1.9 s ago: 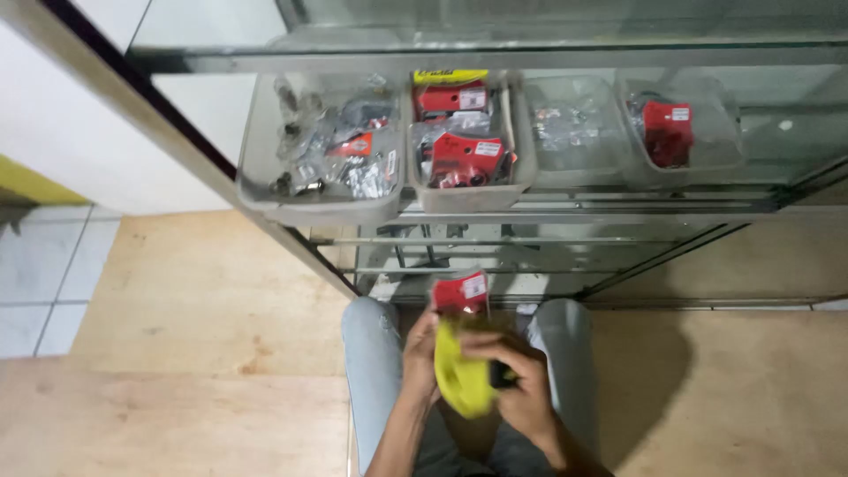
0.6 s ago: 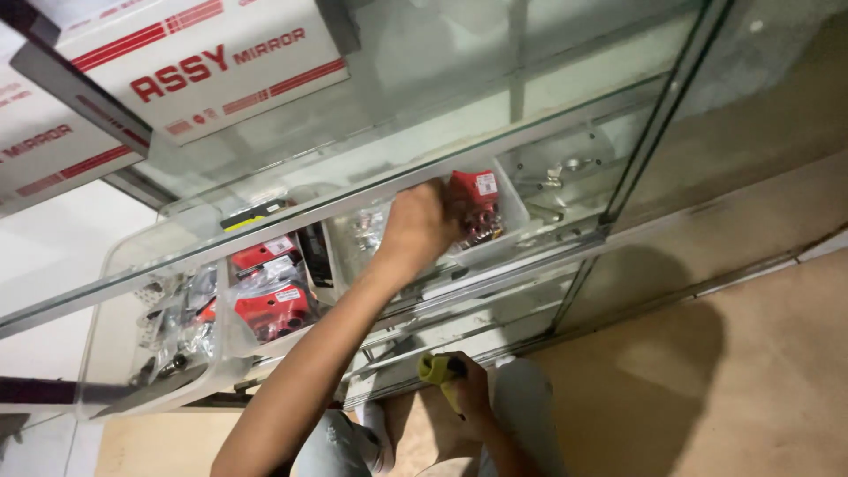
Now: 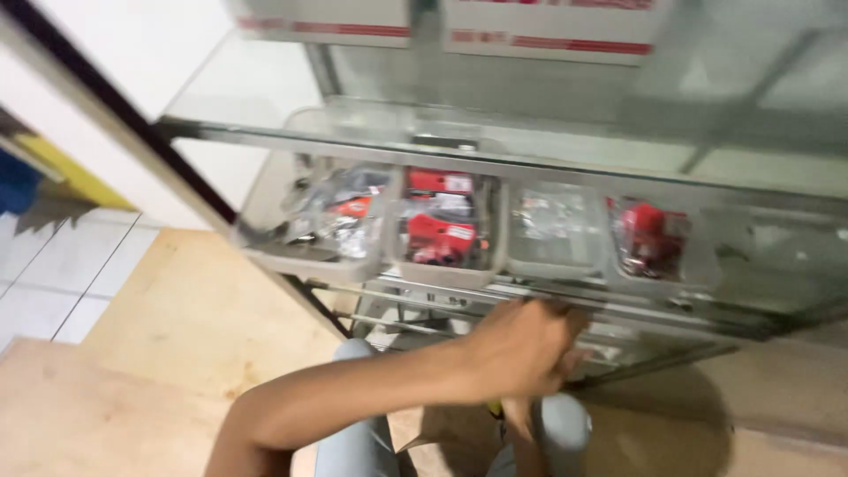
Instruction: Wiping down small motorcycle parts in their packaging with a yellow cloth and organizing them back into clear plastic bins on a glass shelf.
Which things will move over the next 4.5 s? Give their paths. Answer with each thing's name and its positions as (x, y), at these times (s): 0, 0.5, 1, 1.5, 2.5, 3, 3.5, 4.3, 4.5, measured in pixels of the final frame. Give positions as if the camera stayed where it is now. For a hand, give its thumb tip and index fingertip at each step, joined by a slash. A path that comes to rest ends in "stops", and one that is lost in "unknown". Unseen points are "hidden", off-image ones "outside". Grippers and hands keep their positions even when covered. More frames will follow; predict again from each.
yellow cloth: (494, 408) (489, 372) (492, 379) (490, 379) (478, 403) (445, 419) (422, 425) (437, 421) (472, 383)
orange, white and black parts package: (350, 212) (347, 193) (344, 179) (345, 187) (355, 387) (369, 372) (388, 390) (397, 391) (400, 390)
left hand: (571, 355)/(573, 327) (332, 222)/(348, 221) (339, 178)/(336, 181) (346, 176)/(342, 170) (329, 396)/(344, 357) (330, 382)/(347, 340) (355, 394)/(382, 382) (369, 396)/(393, 382) (370, 393)/(391, 382)
right hand: (495, 375)/(498, 357) (496, 377)/(494, 359) (501, 383)/(497, 365) (497, 383)/(496, 360) (482, 415)/(491, 378) (449, 447)/(452, 416) (420, 450)/(417, 431) (429, 449)/(431, 427) (481, 401)/(483, 374)

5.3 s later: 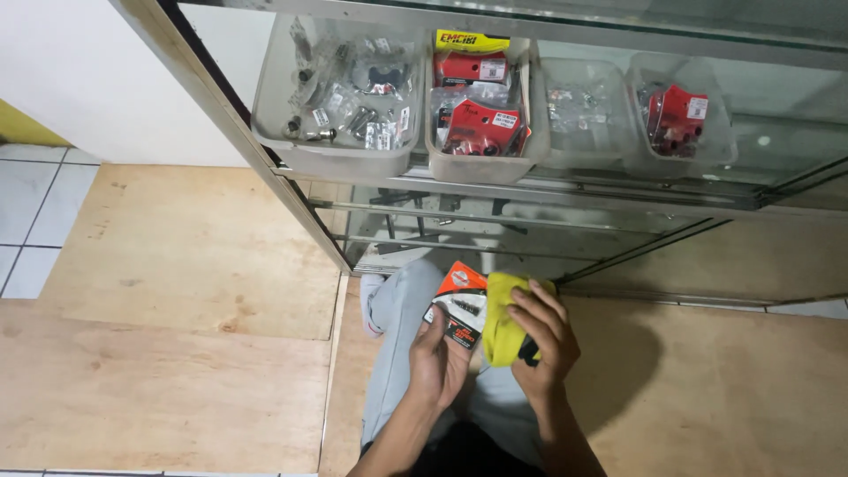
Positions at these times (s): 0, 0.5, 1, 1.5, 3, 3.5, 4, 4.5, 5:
yellow cloth: (505, 318) (509, 313) (514, 290) (487, 332) (485, 377) (454, 329) (461, 311) (502, 294) (518, 344)
orange, white and black parts package: (460, 303) (464, 304) (462, 300) (463, 291) (447, 289) (447, 281) (448, 280) (455, 305) (457, 306)
left hand: (436, 308)/(459, 294) (447, 312)/(471, 296) (439, 312)/(459, 296) (445, 311)/(464, 296) (414, 294)/(444, 283) (413, 301)/(454, 303) (424, 309)/(449, 273) (470, 336)/(461, 278) (458, 327)/(458, 290)
right hand: (508, 323)/(511, 310) (511, 326)/(508, 311) (518, 306)/(513, 286) (484, 348)/(477, 338) (527, 397)/(473, 352) (476, 366)/(460, 322) (452, 338)/(462, 312) (517, 308)/(512, 282) (522, 368)/(508, 325)

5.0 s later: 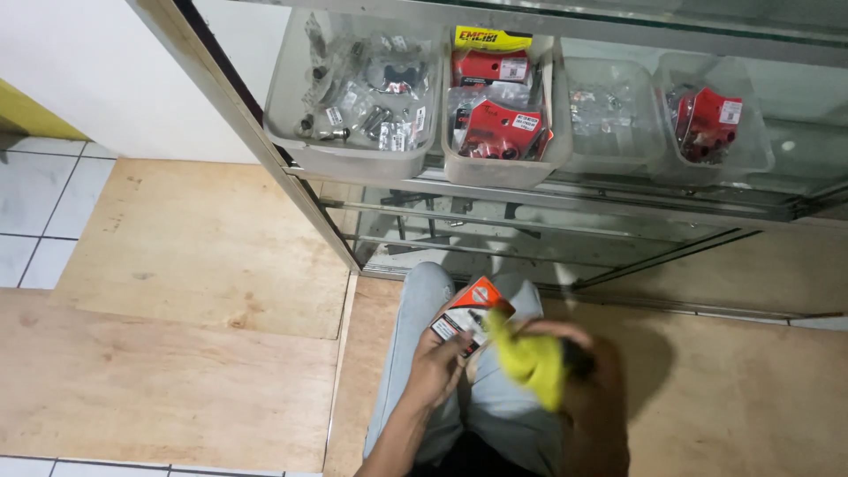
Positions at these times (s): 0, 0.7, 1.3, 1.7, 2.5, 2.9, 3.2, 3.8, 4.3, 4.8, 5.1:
yellow cloth: (533, 360) (550, 311) (501, 358) (477, 305) (485, 333) (495, 293) (544, 318) (506, 370) (570, 309) (524, 337) (518, 338)
orange, white and black parts package: (469, 315) (464, 279) (475, 278) (471, 266) (470, 270) (469, 276) (474, 282) (475, 285) (489, 300) (482, 312) (473, 296)
left hand: (470, 337)/(470, 299) (456, 294)/(462, 275) (443, 279)/(477, 274) (451, 288)/(485, 287) (432, 280)/(489, 287) (449, 292)/(472, 287) (448, 286)/(471, 268) (450, 285)/(460, 254) (477, 303)/(475, 284) (482, 311)/(478, 293) (483, 316)/(471, 294)
right hand: (537, 386)/(523, 340) (550, 329)/(561, 299) (524, 367)/(509, 338) (473, 327)/(481, 304) (514, 356)/(487, 325) (511, 323)/(503, 295) (557, 341)/(550, 300) (534, 391)/(498, 347) (589, 318)/(602, 288) (508, 328)/(519, 303) (499, 331)/(513, 306)

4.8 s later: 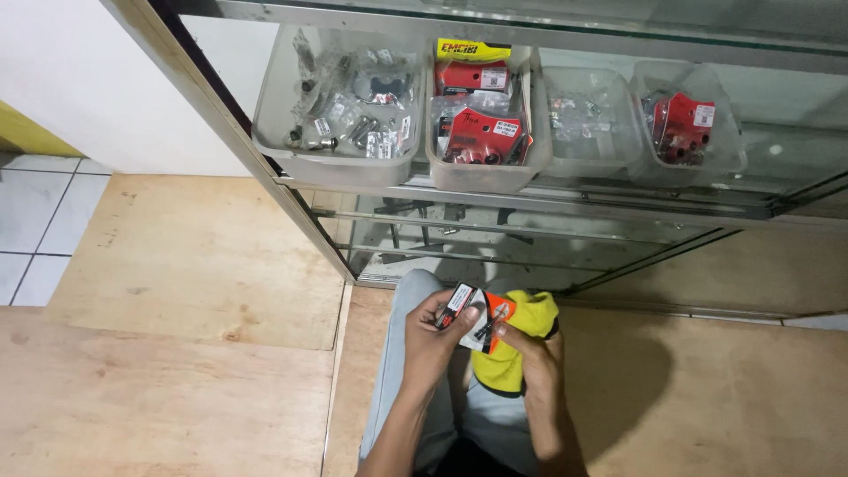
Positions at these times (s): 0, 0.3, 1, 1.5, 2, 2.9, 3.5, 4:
yellow cloth: (517, 341) (510, 342) (522, 349) (496, 373) (514, 346) (507, 356) (521, 351) (531, 340)
orange, white and black parts package: (474, 317) (465, 301) (467, 342) (470, 335) (469, 345) (467, 358) (462, 327) (454, 307)
left hand: (474, 315)/(470, 297) (475, 320)/(463, 298) (467, 346)/(477, 323) (487, 390)/(499, 320) (488, 384)/(491, 337) (484, 393)/(498, 324) (477, 364)/(474, 319) (443, 317)/(448, 294)
right hand: (501, 332)/(511, 307) (491, 334)/(505, 310) (512, 365)/(508, 365) (497, 390)/(487, 371) (516, 343)/(510, 333) (503, 363)/(505, 357) (527, 358)/(524, 338) (524, 344)/(545, 332)

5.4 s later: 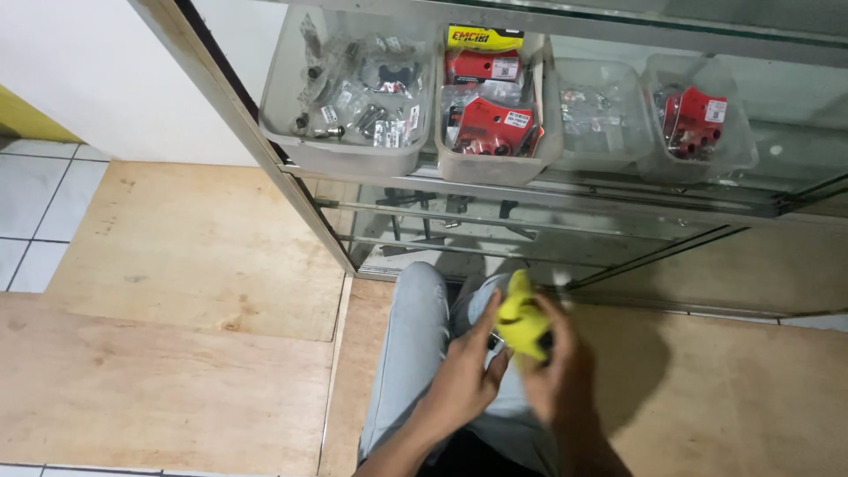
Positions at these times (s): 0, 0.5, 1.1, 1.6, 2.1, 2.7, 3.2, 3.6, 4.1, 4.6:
yellow cloth: (522, 322) (569, 355) (561, 351) (482, 391) (521, 363) (504, 311) (545, 343) (458, 346) (491, 387) (520, 352)
orange, white and black parts package: (493, 341) (495, 337) (458, 311) (448, 295) (473, 341) (456, 307) (446, 297) (451, 284) (478, 324) (443, 287)
left hand: (502, 358)/(496, 290) (487, 362)/(493, 310) (461, 338)/(461, 294) (456, 322)/(438, 276) (473, 376)/(476, 338) (437, 311)/(445, 279) (426, 306)/(430, 271) (431, 312)/(427, 273) (454, 307)/(469, 281) (436, 283)/(444, 244)
right hand: (525, 350)/(541, 298) (570, 377)/(565, 330) (564, 370)/(561, 328) (485, 396)/(473, 370) (550, 369)/(509, 351) (517, 330)/(510, 299) (553, 357)/(568, 323) (464, 369)/(457, 343) (511, 391)/(501, 331) (535, 372)/(524, 315)

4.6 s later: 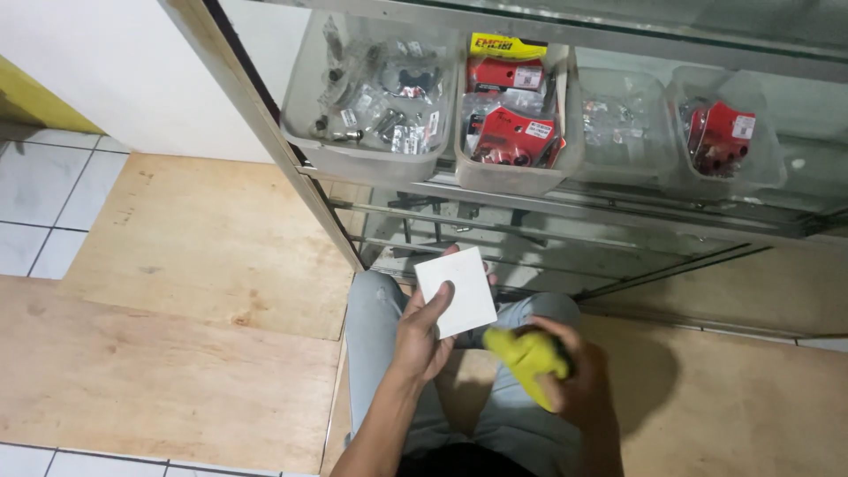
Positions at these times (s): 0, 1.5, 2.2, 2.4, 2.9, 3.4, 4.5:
yellow cloth: (530, 360) (539, 301) (539, 289) (527, 311) (525, 308) (494, 384) (544, 314)
orange, white and black parts package: (456, 291) (487, 338) (499, 348) (480, 335) (499, 362) (488, 336) (480, 352)
left hand: (449, 287)/(457, 248) (458, 306)/(493, 313) (471, 314)/(509, 313) (453, 306)/(492, 299) (475, 323)/(511, 324) (464, 315)/(499, 309) (455, 320)/(491, 321)
right hand: (545, 382)/(536, 324) (533, 313)/(524, 301) (529, 300)/(518, 291) (515, 312)/(513, 308) (526, 316)/(515, 299) (479, 400)/(464, 397) (542, 321)/(540, 300)

